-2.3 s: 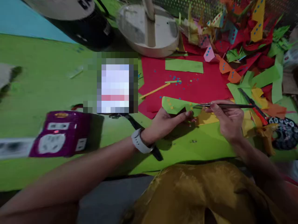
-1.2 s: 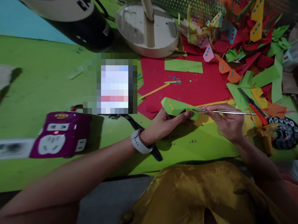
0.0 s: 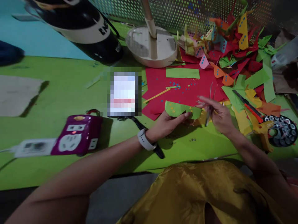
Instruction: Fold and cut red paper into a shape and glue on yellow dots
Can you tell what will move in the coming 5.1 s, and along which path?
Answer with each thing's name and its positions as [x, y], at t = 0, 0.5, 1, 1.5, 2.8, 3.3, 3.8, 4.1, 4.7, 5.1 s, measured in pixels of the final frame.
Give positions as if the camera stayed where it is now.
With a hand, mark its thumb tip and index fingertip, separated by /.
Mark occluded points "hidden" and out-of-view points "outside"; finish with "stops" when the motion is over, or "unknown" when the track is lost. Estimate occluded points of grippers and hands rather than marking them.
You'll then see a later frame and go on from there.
folded green paper with yellow dots: [182, 110] [178, 111] [186, 108] [181, 111] [181, 105] [180, 104] stops
metal tweezers: [210, 105] [206, 104] [211, 100] [214, 95] [204, 102] stops
yellow hot glue gun: [264, 130] [264, 130] [264, 130] [264, 130] hidden hidden [216, 120] [216, 120] stops
left hand: [191, 115]/[191, 117] [192, 116]/[189, 115] [193, 120]/[191, 117] [191, 118]/[190, 122] [190, 112]/[190, 115] [190, 109]/[189, 112] stops
right hand: [204, 106]/[198, 99] [195, 116]/[193, 104] [199, 111]/[199, 101] [211, 103]/[203, 97] unknown

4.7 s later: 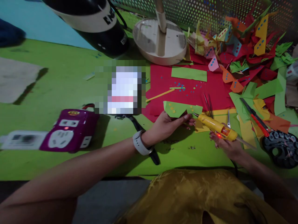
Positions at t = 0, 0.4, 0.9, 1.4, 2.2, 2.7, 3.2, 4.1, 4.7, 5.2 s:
metal tweezers: [208, 106] [208, 106] [208, 106] [208, 106] [208, 106] [208, 106] [208, 106] [208, 106] [208, 106] [221, 109]
yellow hot glue gun: [217, 128] [218, 128] [217, 127] [217, 128] [216, 128] [215, 127] [227, 133] [276, 141] [276, 150] [276, 150]
right hand: [208, 136]/[212, 133] [207, 136]/[213, 131] [208, 136]/[213, 133] [207, 134]/[212, 133] [208, 133]/[208, 134] [208, 133]/[209, 133] [227, 143]/[229, 135] [256, 139]/[257, 134] [217, 121]/[222, 120] [224, 116]/[224, 116]

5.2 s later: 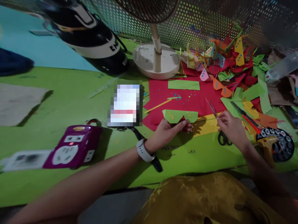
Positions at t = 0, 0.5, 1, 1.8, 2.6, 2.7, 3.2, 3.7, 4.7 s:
folded green paper with yellow dots: [180, 115] [181, 116] [182, 116] [182, 118] [181, 117] [181, 117] [191, 132] [201, 150] [200, 147]
metal tweezers: [215, 113] [223, 102] [223, 91] [207, 94] [207, 94] [208, 93] [230, 81] [195, 104] [142, 131]
left hand: [189, 122]/[189, 124] [190, 123]/[190, 127] [189, 123]/[191, 129] [190, 125]/[191, 129] [190, 123]/[190, 128] [190, 124]/[190, 129] [193, 141]/[202, 137] [196, 159]/[210, 158] [200, 164]/[208, 168]
right hand: [218, 119]/[218, 119] [224, 98]/[219, 94] [210, 95]/[212, 102] [201, 93]/[200, 93] [201, 93]/[199, 93] [202, 92]/[200, 92] [221, 77]/[219, 78] [186, 106]/[184, 104] [129, 141]/[121, 140]

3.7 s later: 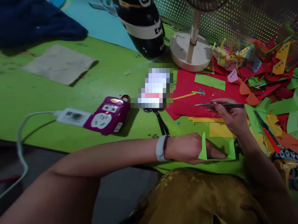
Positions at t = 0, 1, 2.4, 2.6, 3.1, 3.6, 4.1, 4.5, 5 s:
folded green paper with yellow dots: [217, 153] [224, 150] [214, 126] [206, 116] stops
metal tweezers: [220, 105] [161, 118] [246, 96] [271, 114] [242, 129] [243, 131] stops
tiny yellow paper dot: hidden [138, 122] [220, 88] [240, 101] [214, 122] stops
left hand: [211, 160]/[226, 164] [222, 168]/[229, 175] [219, 136]/[216, 140] [215, 124]/[213, 128] [212, 124]/[209, 125] [213, 125]/[210, 127] stops
right hand: [214, 105]/[211, 102] [155, 124]/[147, 121] [243, 93]/[242, 92] [269, 112]/[268, 111] [241, 128]/[237, 126] [238, 132]/[236, 127] stops

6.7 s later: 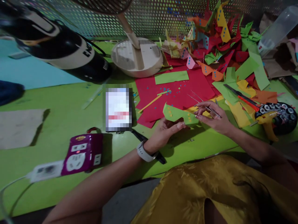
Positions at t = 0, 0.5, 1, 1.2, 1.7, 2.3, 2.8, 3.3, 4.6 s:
folded green paper with yellow dots: [180, 114] [181, 116] [181, 116] [183, 118] [180, 117] [180, 120] [181, 122] [178, 119] [180, 119]
metal tweezers: [206, 106] [206, 105] [203, 106] [204, 106] [205, 108] [209, 105] [211, 104] [207, 108] [199, 109]
left hand: [184, 124]/[183, 126] [189, 124]/[188, 131] [189, 124]/[190, 130] [190, 126]/[190, 131] [189, 125]/[189, 132] [190, 127]/[190, 133] [191, 128]/[188, 132] [188, 125]/[187, 129] [189, 125]/[188, 130]
right hand: [197, 118]/[196, 107] [198, 114]/[197, 109] [194, 118]/[194, 110] [195, 116]/[193, 115] [194, 119]/[193, 115] [195, 119]/[196, 119] [199, 114]/[198, 118] [193, 120]/[191, 117] [192, 124]/[191, 119]

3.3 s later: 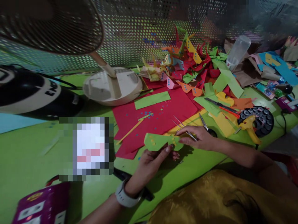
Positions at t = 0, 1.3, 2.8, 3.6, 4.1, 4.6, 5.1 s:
folded green paper with yellow dots: [163, 142] [163, 142] [165, 143] [156, 138] [165, 133] [206, 101] [212, 99]
metal tweezers: [186, 129] [179, 132] [187, 124] [186, 118] [190, 123] stops
left hand: [173, 148]/[174, 151] [174, 147]/[175, 152] [175, 149]/[176, 151] [166, 143]/[170, 145] [170, 144]/[172, 141] stops
right hand: [179, 140]/[176, 137] [178, 145]/[176, 139] [182, 130]/[184, 133] [184, 131]/[181, 118] [182, 132]/[183, 133] [216, 102]/[215, 103] [228, 95]/[226, 96]

